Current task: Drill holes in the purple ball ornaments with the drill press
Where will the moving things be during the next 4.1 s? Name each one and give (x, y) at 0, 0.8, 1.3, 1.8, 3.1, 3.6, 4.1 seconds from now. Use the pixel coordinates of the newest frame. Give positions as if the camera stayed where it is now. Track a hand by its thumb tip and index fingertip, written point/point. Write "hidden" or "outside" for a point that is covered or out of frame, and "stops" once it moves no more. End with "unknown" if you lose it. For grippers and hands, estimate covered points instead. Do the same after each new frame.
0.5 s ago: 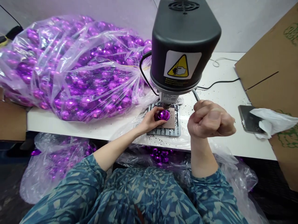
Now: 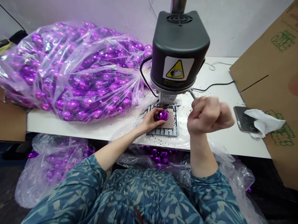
drill press feed lever: (193, 95) (194, 87) (195, 85) (195, 85) (195, 89) (193, 93) (192, 96)
purple ball ornament: hidden hidden hidden (143, 90) (164, 116) stops
left hand: (165, 122)/(162, 111) (148, 113)/(154, 112) unknown
right hand: (212, 96)/(208, 117) (234, 49)/(217, 85) (233, 54)/(216, 91) (231, 60)/(216, 95) (230, 63)/(216, 96) (217, 89)/(213, 113) (202, 109)/(204, 123)

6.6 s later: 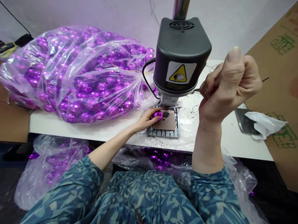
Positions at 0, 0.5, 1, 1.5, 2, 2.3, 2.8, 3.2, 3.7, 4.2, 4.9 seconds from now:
drill press feed lever: (197, 90) (198, 90) (197, 91) (195, 94) (194, 98) (194, 98) (196, 91) (196, 90) (197, 88) (197, 89) (196, 92)
purple ball ornament: (158, 116) (162, 116) (166, 116) (166, 117) (165, 116) (165, 116) (162, 118) hidden hidden hidden hidden
left hand: (160, 117)/(162, 109) (164, 122)/(161, 111) (168, 123)/(167, 113) (167, 123)/(164, 113) (167, 123)/(164, 112) (167, 123)/(164, 113) (166, 122)/(160, 113) (161, 152)/(164, 150) unknown
right hand: (236, 53)/(216, 86) (238, 51)/(220, 85) (239, 53)/(218, 88) (223, 82)/(214, 111) (209, 107)/(208, 121) (206, 111)/(206, 123) (228, 58)/(217, 93) (232, 54)/(219, 90) (233, 60)/(218, 96) (232, 67)/(216, 99) (230, 71)/(216, 99)

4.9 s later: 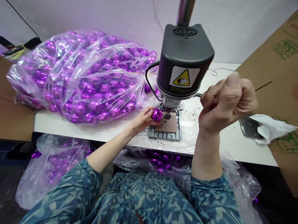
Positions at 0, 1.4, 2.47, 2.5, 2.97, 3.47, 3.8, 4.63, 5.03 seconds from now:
drill press feed lever: (199, 95) (200, 96) (197, 100) (196, 101) (197, 99) (201, 90) stops
purple ball ornament: (157, 114) (165, 119) (166, 120) (167, 120) (166, 120) (162, 126) hidden hidden hidden
purple ball ornament: hidden hidden hidden hidden hidden hidden hidden (150, 90) (151, 107)
left hand: (154, 110)/(157, 109) (168, 126)/(166, 115) (169, 125)/(165, 115) (169, 125)/(165, 115) (169, 125)/(165, 115) (166, 134)/(165, 123) (162, 151)/(168, 146) (155, 91)/(154, 88) (148, 101)/(152, 101)
right hand: (233, 76)/(218, 103) (234, 81)/(219, 106) (214, 109)/(210, 124) (212, 110)/(209, 124) (217, 98)/(214, 122) (237, 34)/(227, 73) (237, 40)/(223, 75) (240, 41)/(223, 79) (241, 42)/(224, 78)

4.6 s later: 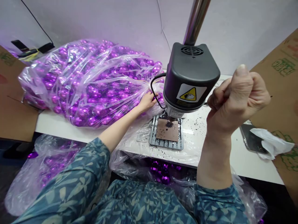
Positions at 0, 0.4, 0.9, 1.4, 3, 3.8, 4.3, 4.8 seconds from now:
drill press feed lever: (206, 104) (206, 104) (205, 107) (205, 108) (199, 116) (203, 108) stops
purple ball ornament: (153, 98) (154, 115) (165, 124) (168, 127) (168, 128) hidden hidden hidden
left hand: (158, 99)/(157, 96) (151, 109)/(155, 109) (167, 130)/(166, 120) (170, 134)/(168, 122) (170, 134)/(168, 123) (159, 148)/(164, 144) unknown
right hand: (244, 66)/(227, 97) (244, 67)/(228, 96) (244, 72)/(227, 101) (248, 76)/(227, 103) (207, 129)/(210, 143) (240, 84)/(227, 112) (238, 88)/(227, 115) (238, 91)/(226, 117)

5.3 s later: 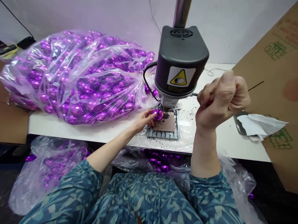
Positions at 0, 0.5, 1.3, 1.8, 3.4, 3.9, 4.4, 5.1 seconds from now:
purple ball ornament: (157, 114) (157, 113) (164, 118) (165, 119) (163, 156) hidden hidden hidden
purple ball ornament: hidden hidden hidden hidden hidden hidden (146, 92) (159, 118)
left hand: (157, 114)/(158, 112) (159, 115)/(156, 109) (166, 123)/(163, 114) (166, 124)/(163, 114) (164, 164)/(167, 155) unknown
right hand: (227, 73)/(216, 100) (231, 72)/(217, 100) (231, 62)/(216, 92) (225, 79)/(214, 105) (230, 64)/(217, 94) (229, 65)/(217, 97) (229, 66)/(215, 98) (228, 71)/(216, 97)

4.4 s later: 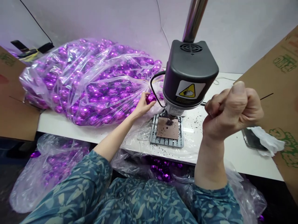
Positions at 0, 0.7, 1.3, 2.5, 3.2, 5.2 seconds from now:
drill press feed lever: (203, 104) (203, 107) (203, 108) (201, 110) (201, 112) (205, 105)
purple ball ornament: (151, 98) (163, 124) (167, 125) (169, 126) (168, 125) hidden
left hand: (157, 100)/(153, 94) (165, 129)/(166, 120) (168, 131)/(167, 119) (171, 131)/(168, 121) (171, 131)/(168, 122) (150, 105)/(153, 99)
right hand: (239, 84)/(223, 112) (238, 88)/(224, 111) (238, 91)/(226, 114) (223, 114)/(220, 132) (210, 125)/(211, 139) (239, 88)/(225, 114)

